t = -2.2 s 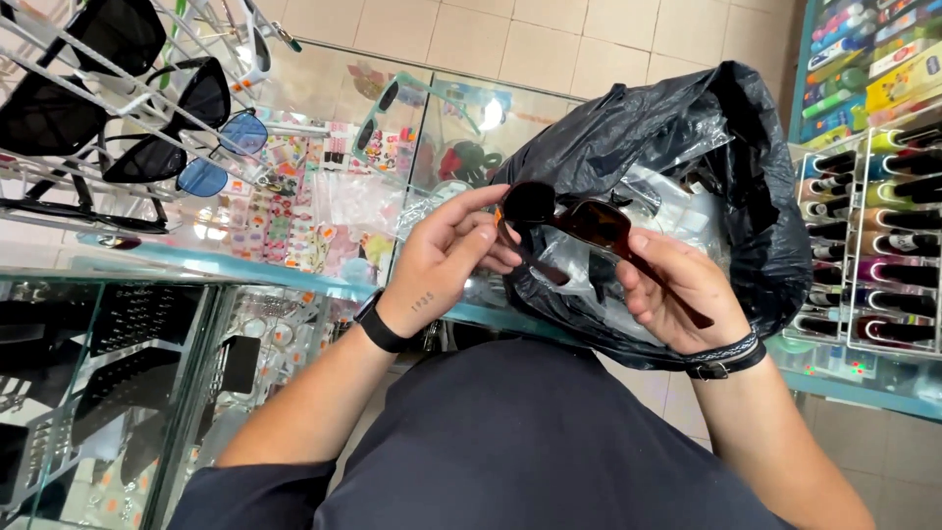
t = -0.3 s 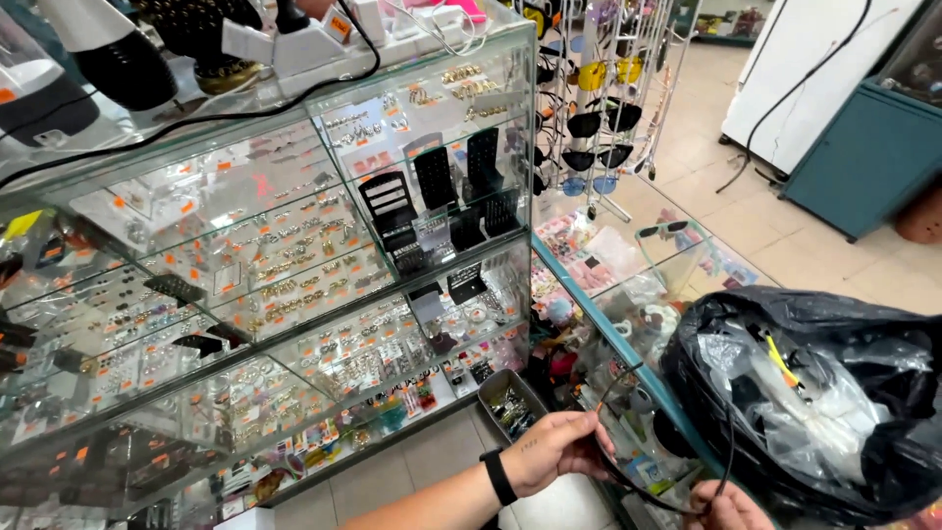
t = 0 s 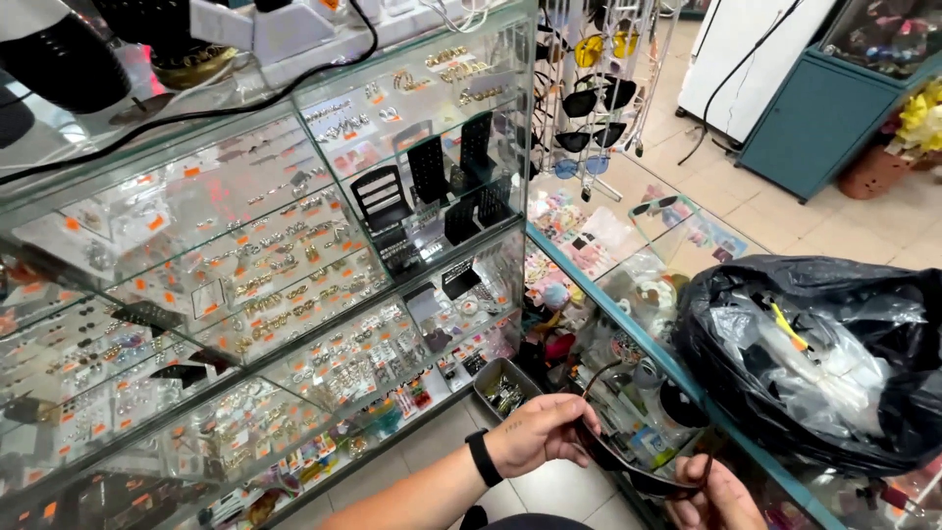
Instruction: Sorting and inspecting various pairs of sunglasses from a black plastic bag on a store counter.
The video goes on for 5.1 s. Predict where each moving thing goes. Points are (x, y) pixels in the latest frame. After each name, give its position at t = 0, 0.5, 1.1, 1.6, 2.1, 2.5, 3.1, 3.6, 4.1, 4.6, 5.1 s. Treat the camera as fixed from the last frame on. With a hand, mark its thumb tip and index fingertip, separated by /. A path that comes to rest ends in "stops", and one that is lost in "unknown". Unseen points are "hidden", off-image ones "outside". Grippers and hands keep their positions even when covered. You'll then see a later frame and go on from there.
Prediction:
dark brown sunglasses: (630, 471) (503, 464) (512, 465) (548, 508) outside outside outside (700, 517) (648, 389) (671, 366) (760, 376)
left hand: (581, 404)/(592, 427) (464, 398)/(469, 409) (473, 402)/(478, 415) (496, 441)/(503, 455) outside outside outside (646, 428)/(653, 444) (595, 337)/(610, 346) (662, 328)/(670, 326) (753, 353)/(744, 339)
right hand: (712, 472)/(690, 475) (578, 452)/(565, 470) (618, 469)/(598, 473) (634, 493)/(619, 508) outside outside outside (776, 519)/(748, 527) (709, 378)/(693, 388) (734, 384)/(717, 386) (825, 412)/(806, 409)

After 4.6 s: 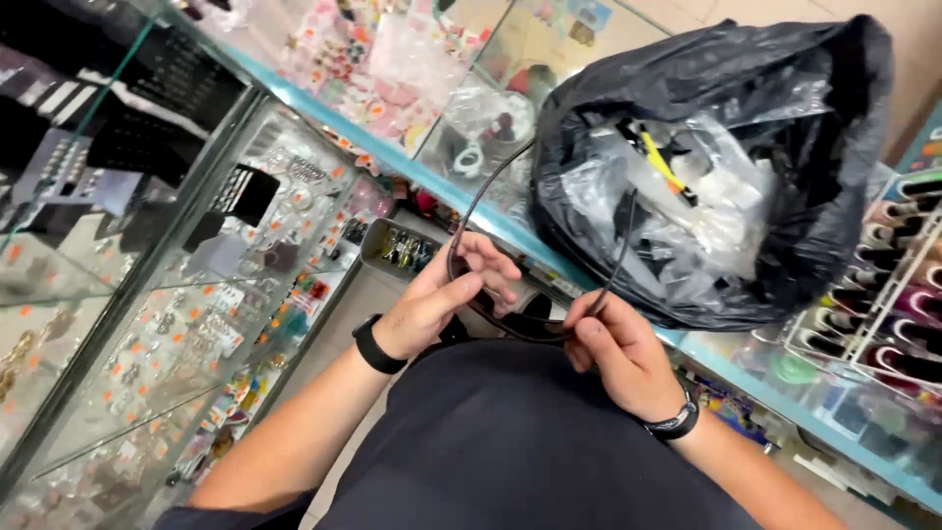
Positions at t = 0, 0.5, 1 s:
dark brown sunglasses: (503, 322) (613, 299) (626, 295)
left hand: (478, 276)/(493, 254) (600, 281)/(588, 253) (575, 184)/(598, 192)
right hand: (583, 321)/(565, 324) (689, 311)/(669, 310) (706, 293)/(678, 298)

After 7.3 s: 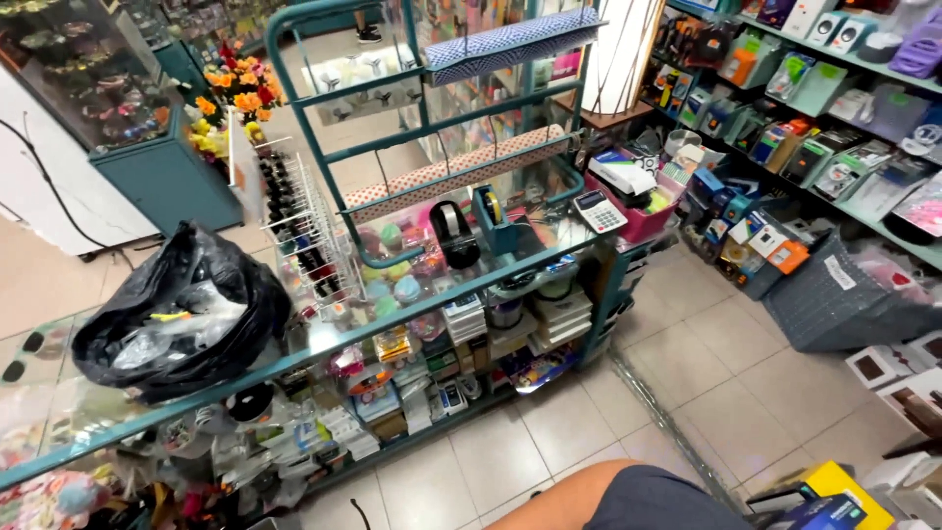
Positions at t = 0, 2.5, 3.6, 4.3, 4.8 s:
dark brown sunglasses: hidden (539, 460) outside (183, 450) (144, 366)

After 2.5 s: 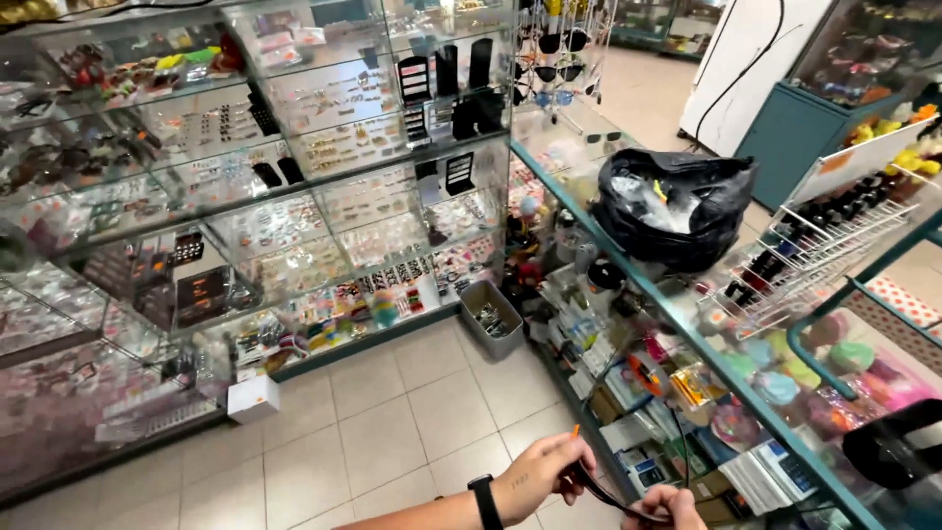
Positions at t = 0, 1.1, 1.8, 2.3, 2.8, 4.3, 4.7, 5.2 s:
dark brown sunglasses: (611, 501) (475, 332) (570, 219) (619, 179) (643, 142) (611, 161) (598, 221) (591, 237)
left hand: (583, 440)/(591, 466) (451, 291)/(452, 302) (547, 187)/(549, 201) (607, 140)/(607, 155) (633, 112)/(634, 119) (611, 122)/(609, 136) (607, 170)/(606, 184) (592, 193)/(616, 199)

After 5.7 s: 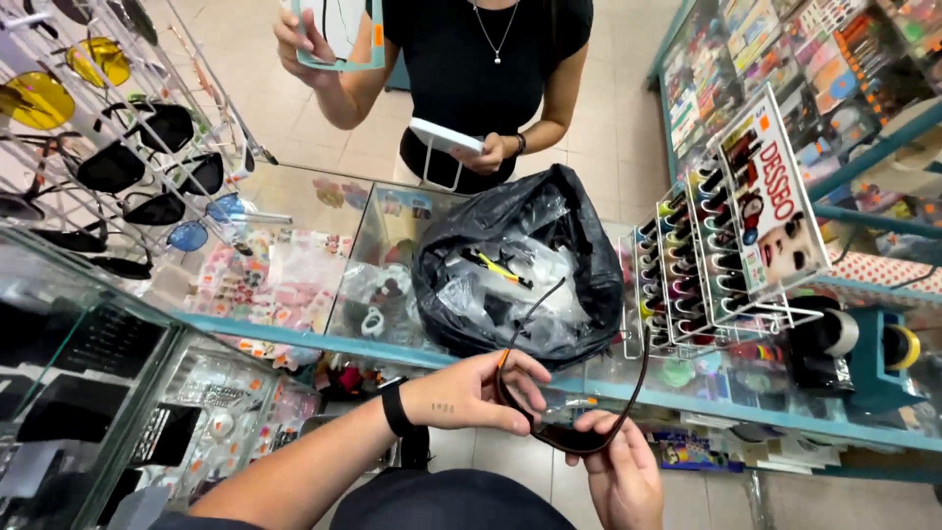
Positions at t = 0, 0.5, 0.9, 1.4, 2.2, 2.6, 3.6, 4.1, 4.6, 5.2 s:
dark brown sunglasses: (542, 427) (470, 329) (472, 308) (472, 306) (441, 250) (562, 265) (467, 287) (448, 219) (450, 129) (467, 128)
left hand: (524, 427)/(548, 382) (443, 310)/(463, 288) (404, 44)/outside (437, 218)/(460, 226) (404, 217)/(403, 212) (337, 96)/(359, 94) (401, 200)/(444, 200) (391, 153)/(401, 156) (375, 51)/(389, 60) (392, 47)/(405, 57)
right hand: (617, 432)/(597, 430) (537, 333)/(518, 335) (520, 307)/(504, 311) (539, 295)/(525, 306) (501, 234)/(481, 243) (574, 223)/(554, 251) (549, 254)/(523, 266) (534, 179)/(512, 204) (527, 85)/(505, 108) (547, 83)/(527, 104)

